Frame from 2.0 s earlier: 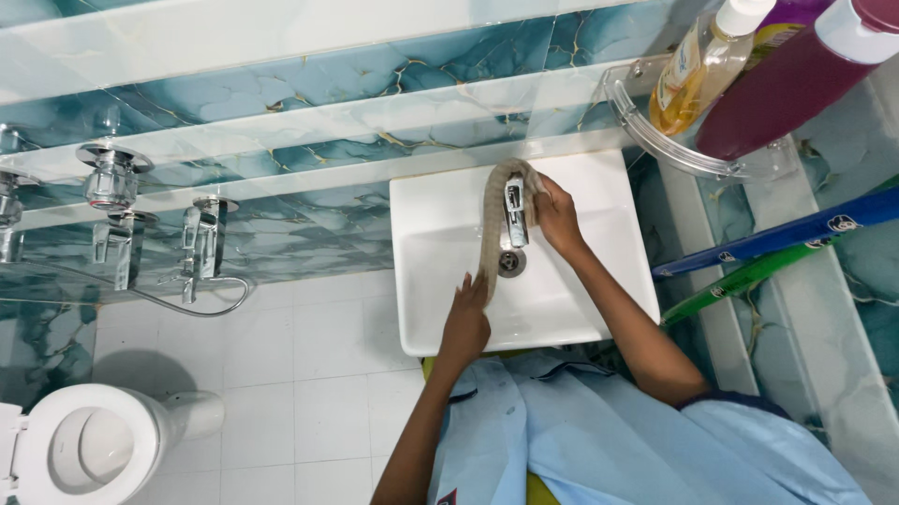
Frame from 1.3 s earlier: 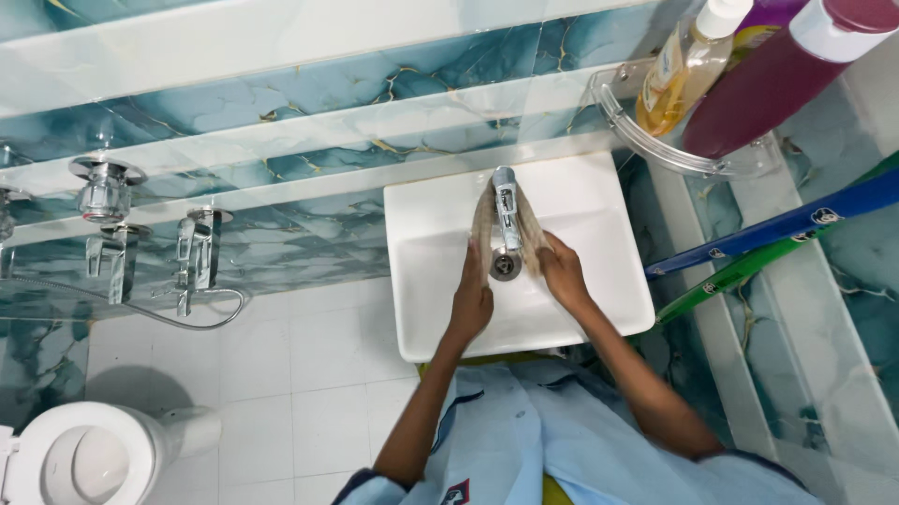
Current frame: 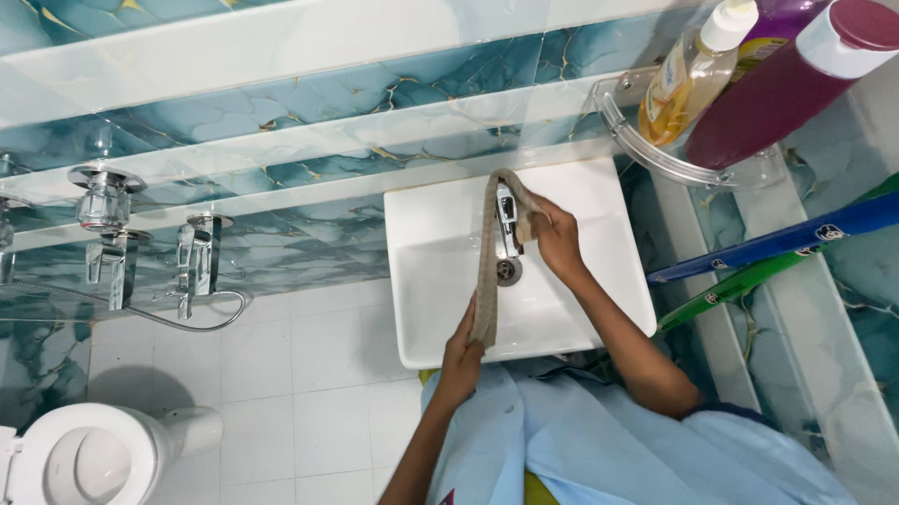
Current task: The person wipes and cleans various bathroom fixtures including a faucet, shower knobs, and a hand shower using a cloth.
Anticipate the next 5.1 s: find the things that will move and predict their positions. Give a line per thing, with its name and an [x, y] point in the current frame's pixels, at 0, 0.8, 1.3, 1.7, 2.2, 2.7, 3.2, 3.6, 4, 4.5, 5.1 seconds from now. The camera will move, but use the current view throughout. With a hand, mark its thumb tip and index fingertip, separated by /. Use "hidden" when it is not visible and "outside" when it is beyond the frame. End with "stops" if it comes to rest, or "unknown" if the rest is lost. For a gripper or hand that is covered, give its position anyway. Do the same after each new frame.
beige cleaning cloth: [489, 231] [527, 255] [495, 203] [496, 193] [520, 247] [513, 255] [513, 263] [515, 277] [517, 281] [511, 235] [499, 188]
left hand: [473, 343]/[474, 289] [535, 277]/[525, 237] [506, 206]/[499, 199] [495, 200]/[490, 196] [498, 229]/[492, 223] [511, 257]/[503, 241] [507, 251]/[504, 237] [505, 247]/[499, 234] [503, 245]/[498, 233] [509, 243]/[502, 228] [494, 196]/[488, 185]
right hand: [534, 216]/[522, 194] [540, 276]/[539, 231] [519, 202]/[511, 186] [510, 197]/[504, 180] [516, 220]/[512, 211] [520, 249]/[519, 234] [519, 243]/[517, 229] [518, 241]/[515, 230] [517, 238]/[515, 225] [527, 234]/[522, 218] [508, 192]/[508, 177]

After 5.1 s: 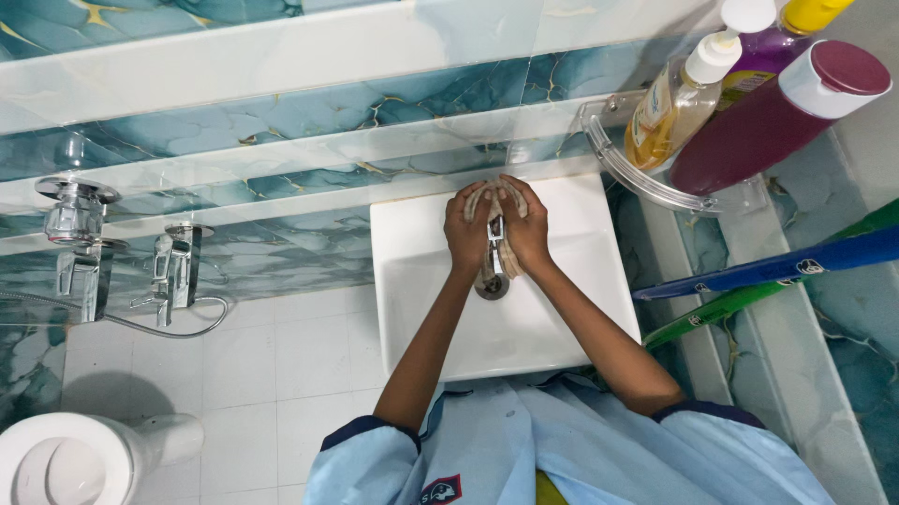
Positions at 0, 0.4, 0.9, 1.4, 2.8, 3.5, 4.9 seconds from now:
beige cleaning cloth: [493, 196] [509, 266] [491, 188] [481, 251] [473, 219] [513, 248] [498, 253]
left hand: [487, 204]/[481, 193] [493, 236]/[488, 222] [466, 223]/[463, 185] [487, 323]/[478, 283] [470, 283]/[465, 245] [483, 253]/[475, 218] [491, 279]/[469, 237]
right hand: [502, 201]/[501, 185] [511, 227]/[506, 215] [535, 204]/[535, 186] [513, 223]/[509, 203] [524, 258]/[520, 242] [531, 297]/[529, 280] [536, 245]/[524, 228]

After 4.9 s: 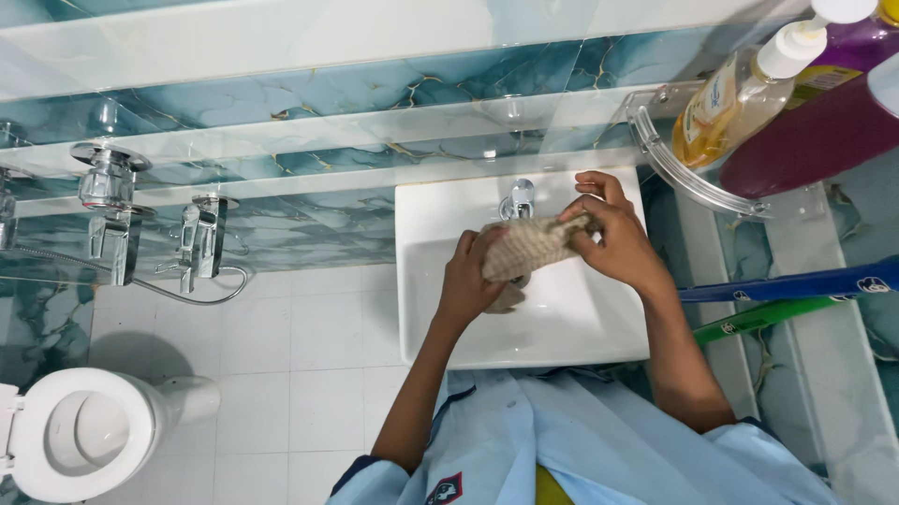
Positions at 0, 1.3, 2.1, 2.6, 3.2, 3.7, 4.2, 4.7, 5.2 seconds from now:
beige cleaning cloth: [525, 248] [525, 207] [513, 258] [517, 258] [530, 275] [526, 264] [525, 254] [458, 353] [205, 271]
left hand: [515, 274]/[497, 230] [518, 204]/[515, 193] [510, 231]/[507, 222] [524, 245]/[515, 227] [525, 253]/[519, 238] [529, 241]/[523, 227] [529, 234]/[519, 225] [441, 369]/[430, 334] [140, 338]/[126, 303]
right hand: [566, 243]/[555, 225] [535, 206]/[529, 191] [528, 230]/[523, 217] [530, 236]/[526, 222] [538, 250]/[534, 237] [545, 241]/[542, 230] [547, 234]/[544, 222] [483, 373]/[460, 337] [281, 234]/[260, 224]

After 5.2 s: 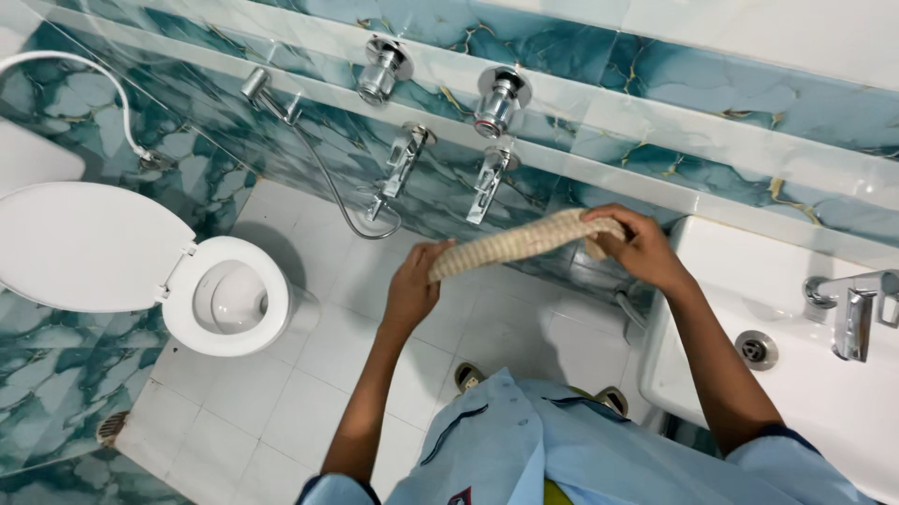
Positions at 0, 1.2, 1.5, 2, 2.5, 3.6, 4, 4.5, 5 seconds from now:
beige cleaning cloth: [523, 240] [525, 189] [553, 197] [565, 207] [555, 199] [567, 193] [579, 202] [581, 203] [536, 205]
left hand: [437, 269]/[453, 237] [491, 200]/[500, 172] [504, 224]/[524, 197] [513, 227]/[536, 202] [509, 215]/[530, 187] [523, 195]/[540, 152] [536, 203]/[552, 177] [531, 219]/[550, 195] [498, 175]/[504, 146]
right hand: [602, 238]/[589, 221] [548, 216]/[547, 197] [592, 218]/[592, 195] [585, 230]/[588, 206] [584, 226]/[585, 203] [599, 228]/[604, 216] [591, 231]/[605, 214] [598, 224]/[606, 209] [573, 256]/[576, 249]

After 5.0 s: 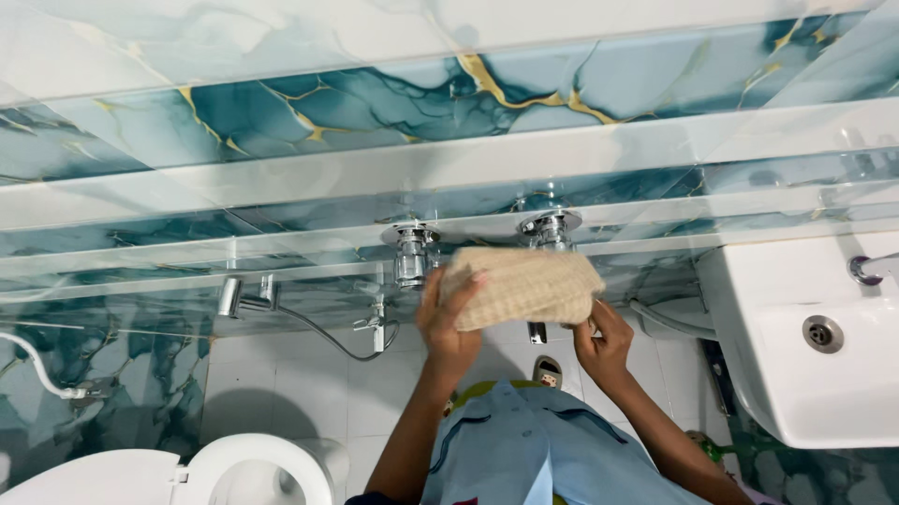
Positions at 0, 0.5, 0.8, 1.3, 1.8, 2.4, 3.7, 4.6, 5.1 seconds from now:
beige cleaning cloth: [523, 286] [437, 253] [454, 247] [463, 250] [456, 261] [458, 261] [454, 294] stops
left hand: [481, 284]/[479, 263] [425, 287]/[415, 266] [426, 275]/[426, 249] [432, 281]/[431, 251] [428, 295]/[428, 268] [427, 301]/[426, 271] [449, 297]/[445, 288] [445, 302]/[440, 291] [438, 302]/[435, 292]
right hand: [572, 307]/[572, 300] [466, 279]/[457, 261] [489, 274]/[482, 261] [489, 282]/[483, 272] [482, 286]/[477, 277] [487, 271]/[482, 252] [455, 296]/[450, 283] [452, 303]/[447, 296] [465, 302]/[468, 284]

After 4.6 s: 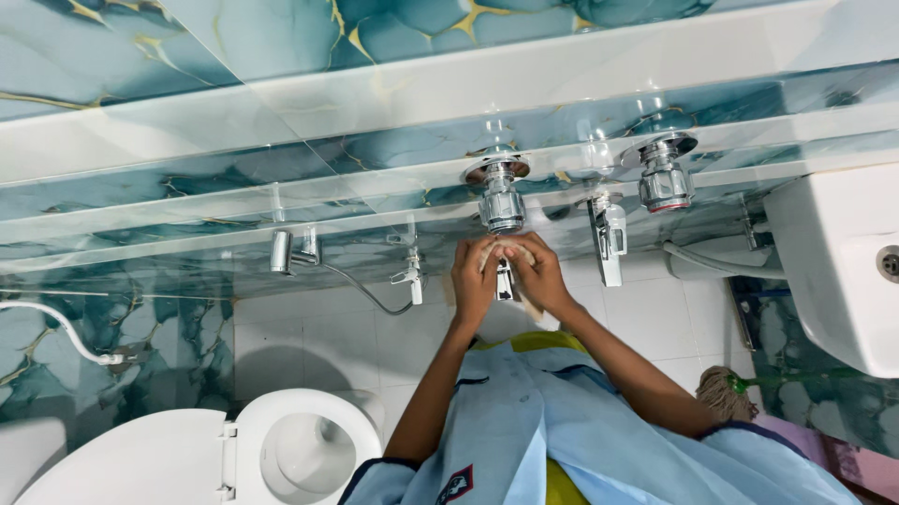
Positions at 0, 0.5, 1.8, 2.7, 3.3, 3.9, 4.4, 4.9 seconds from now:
beige cleaning cloth: [503, 250] [502, 244] [505, 264] [584, 267] [623, 303] [606, 247] [677, 177] [623, 187]
left hand: [498, 253]/[492, 241] [492, 253]/[487, 242] [498, 268]/[488, 262] [581, 260]/[572, 249] [610, 302]/[600, 291] [591, 225]/[580, 218] [608, 219]/[620, 186] [580, 222]/[581, 195]
right hand: [507, 254]/[502, 246] [520, 252]/[520, 233] [521, 267]/[519, 252] [597, 263]/[595, 250] [642, 304]/[628, 288] [615, 235]/[611, 230] [730, 212]/[735, 176] [656, 218]/[656, 186]

